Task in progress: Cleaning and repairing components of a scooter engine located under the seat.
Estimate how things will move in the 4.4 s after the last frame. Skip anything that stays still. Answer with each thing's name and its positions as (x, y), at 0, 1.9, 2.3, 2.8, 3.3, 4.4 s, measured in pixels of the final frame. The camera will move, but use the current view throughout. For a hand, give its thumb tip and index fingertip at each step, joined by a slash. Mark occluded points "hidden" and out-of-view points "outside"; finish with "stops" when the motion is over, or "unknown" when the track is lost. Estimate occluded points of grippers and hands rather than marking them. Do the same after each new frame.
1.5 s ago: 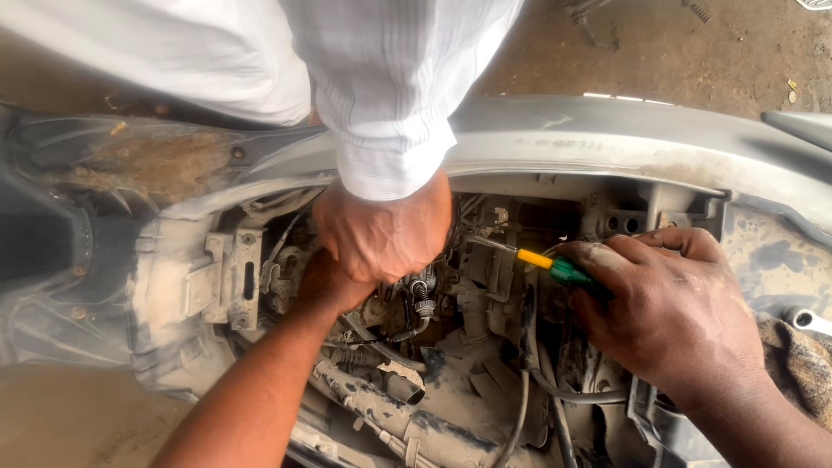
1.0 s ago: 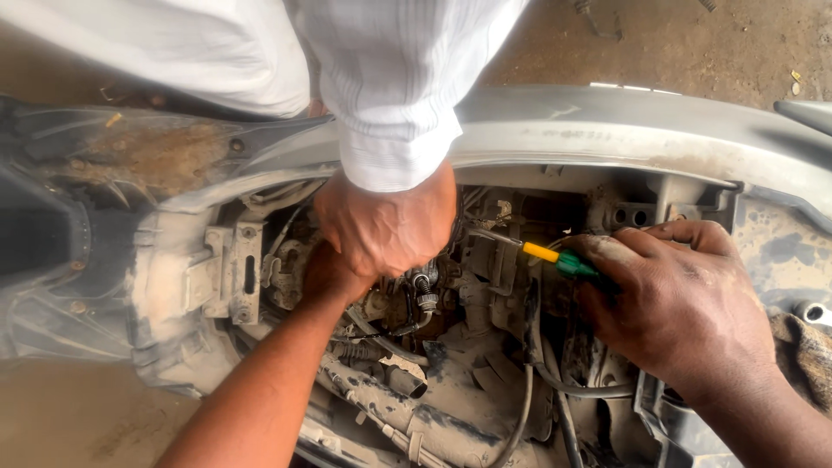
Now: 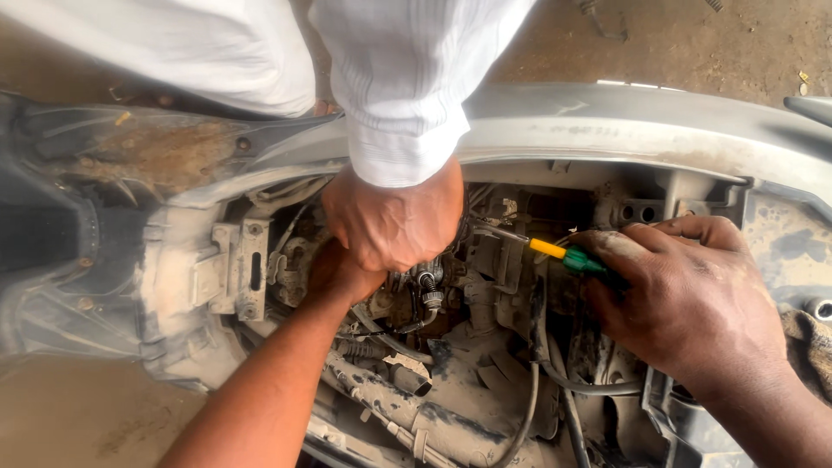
green and yellow screwdriver: (556, 252) hidden (543, 260) outside hidden hidden
left hand: (391, 258)/(370, 250) (122, 302)/(109, 288) (199, 285)/(171, 285) (200, 308)/(174, 303) (189, 311)/(161, 315) (166, 313)/(142, 315)

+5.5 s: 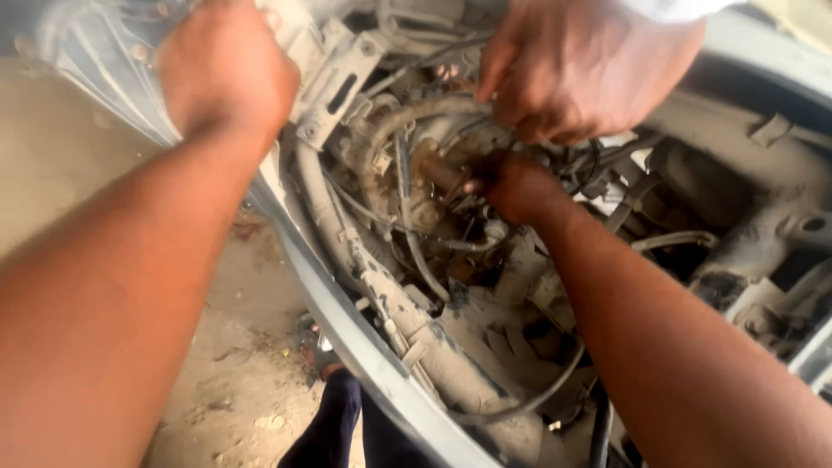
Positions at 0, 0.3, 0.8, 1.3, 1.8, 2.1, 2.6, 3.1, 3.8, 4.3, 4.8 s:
metal carburetor: (501, 214) (488, 210) (484, 210) (479, 210) (492, 219) (486, 213) (471, 209) (464, 214) (467, 213) (479, 203) (481, 195)
left hand: (263, 54)/(249, 33) (249, 48)/(222, 2) (227, 65)/(220, 37) (229, 58)/(229, 33) (241, 61)/(243, 40) (247, 62)/(237, 33) (445, 192)/(424, 192) (454, 209)/(443, 215) (459, 212)/(447, 226) (470, 203)/(458, 235) (455, 211)/(440, 211)
right hand: (461, 188)/(467, 176) (468, 184)/(471, 167) (466, 184)/(462, 169) (464, 174)/(471, 170) (503, 170)/(493, 175) (491, 185)/(488, 182) (463, 189)/(464, 186) (465, 187)/(466, 187) (483, 202)/(480, 196) (490, 184)/(487, 184) (489, 189)/(488, 179)

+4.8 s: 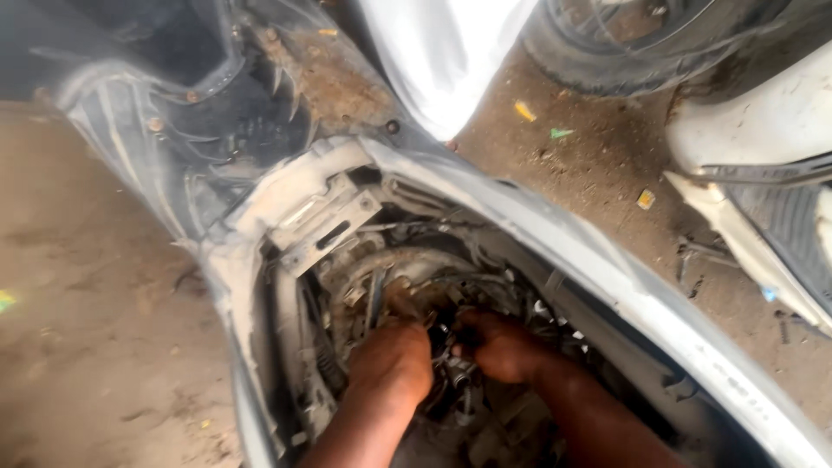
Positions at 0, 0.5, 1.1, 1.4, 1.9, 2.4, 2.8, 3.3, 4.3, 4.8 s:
metal carburetor: (445, 346) (454, 359) (459, 357) (462, 356) (458, 362) (453, 358) (456, 358) (459, 368) (463, 364) (469, 348)
left hand: (420, 367)/(406, 359) (448, 378)/(436, 328) (448, 378)/(434, 325) (448, 383)/(433, 321) (440, 375)/(437, 339) (438, 389)/(421, 376) (445, 390)/(422, 384) (449, 400)/(435, 348) (437, 382)/(444, 333) (435, 379)/(451, 338)
right hand: (453, 347)/(454, 334) (459, 366)/(459, 341) (462, 370)/(463, 344) (465, 373)/(464, 348) (471, 375)/(467, 355) (462, 376)/(455, 348) (462, 380)/(461, 360) (462, 385)/(460, 359) (501, 411)/(495, 416) (535, 423)/(530, 421)

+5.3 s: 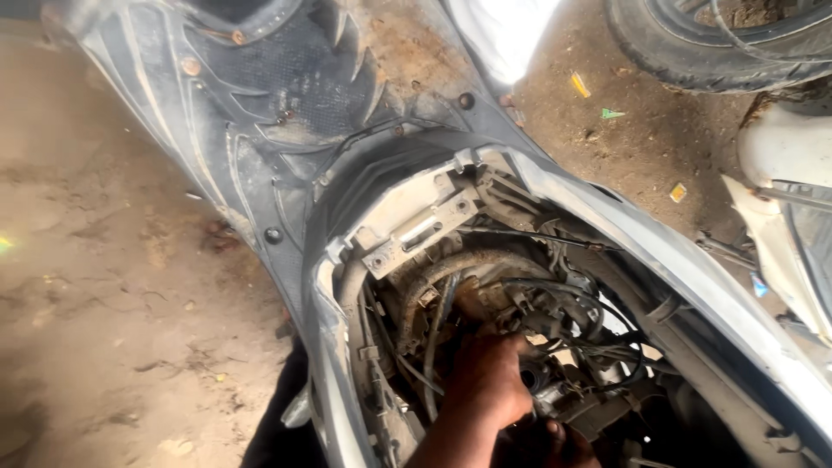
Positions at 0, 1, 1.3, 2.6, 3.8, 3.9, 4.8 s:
metal carburetor: (542, 380) (546, 370) (543, 375) (505, 354) (505, 352) (503, 354) (500, 358)
left hand: (505, 401)/(520, 351) (508, 393)/(518, 340) (509, 392)/(517, 338) (476, 362)/(517, 323) (475, 364)/(519, 326) (476, 367)/(518, 325) (479, 372)/(518, 323)
right hand: (558, 423)/(562, 415) (567, 408)/(554, 407) (550, 404)/(549, 408) (504, 388)/(482, 404) (497, 383)/(474, 392) (496, 379)/(472, 391) (498, 382)/(478, 397)

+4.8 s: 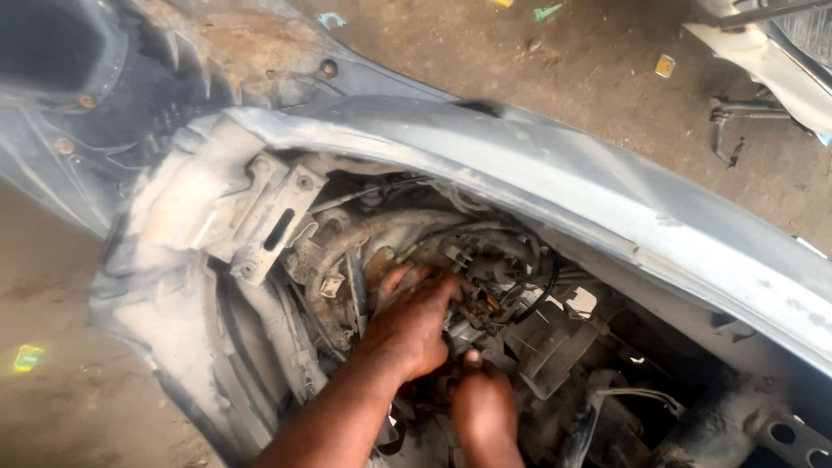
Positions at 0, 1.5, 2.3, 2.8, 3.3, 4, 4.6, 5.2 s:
green and yellow screwdriver: hidden hidden hidden (458, 310) (400, 270) (455, 269) (454, 268) (651, 290)
metal carburetor: (462, 325) (487, 329) (442, 297) (459, 297) (449, 274) stops
left hand: (427, 346)/(462, 283) (455, 317)/(471, 285) (468, 298)/(434, 277) (482, 314)/(444, 272) (474, 302)/(426, 267) (475, 291)/(430, 264) stops

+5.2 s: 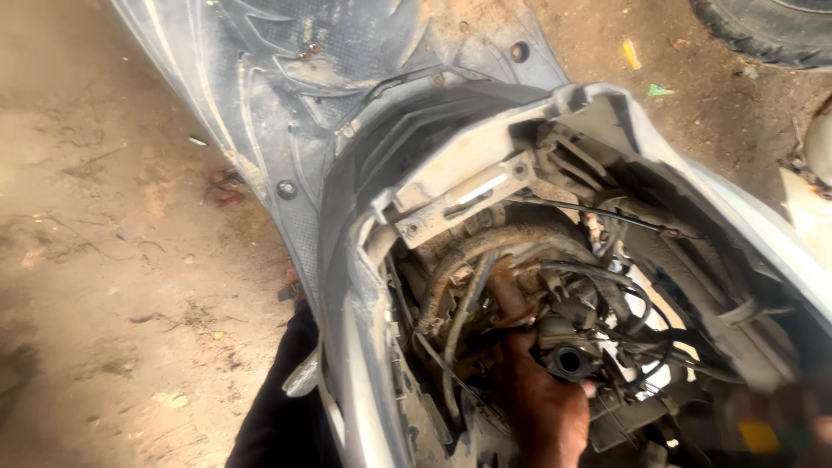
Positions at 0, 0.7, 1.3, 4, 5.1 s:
green and yellow screwdriver: (758, 437) (586, 435) (588, 430) hidden (497, 426)
metal carburetor: (569, 351) (558, 354) (557, 348) (532, 342) (514, 335)
left hand: (596, 384)/(542, 339) (581, 376)/(529, 337) (582, 379)/(528, 340) (545, 366)/(530, 311) (537, 361)/(504, 323)
right hand: (598, 375)/(546, 343) (588, 385)/(517, 348) (577, 392)/(516, 346) unknown

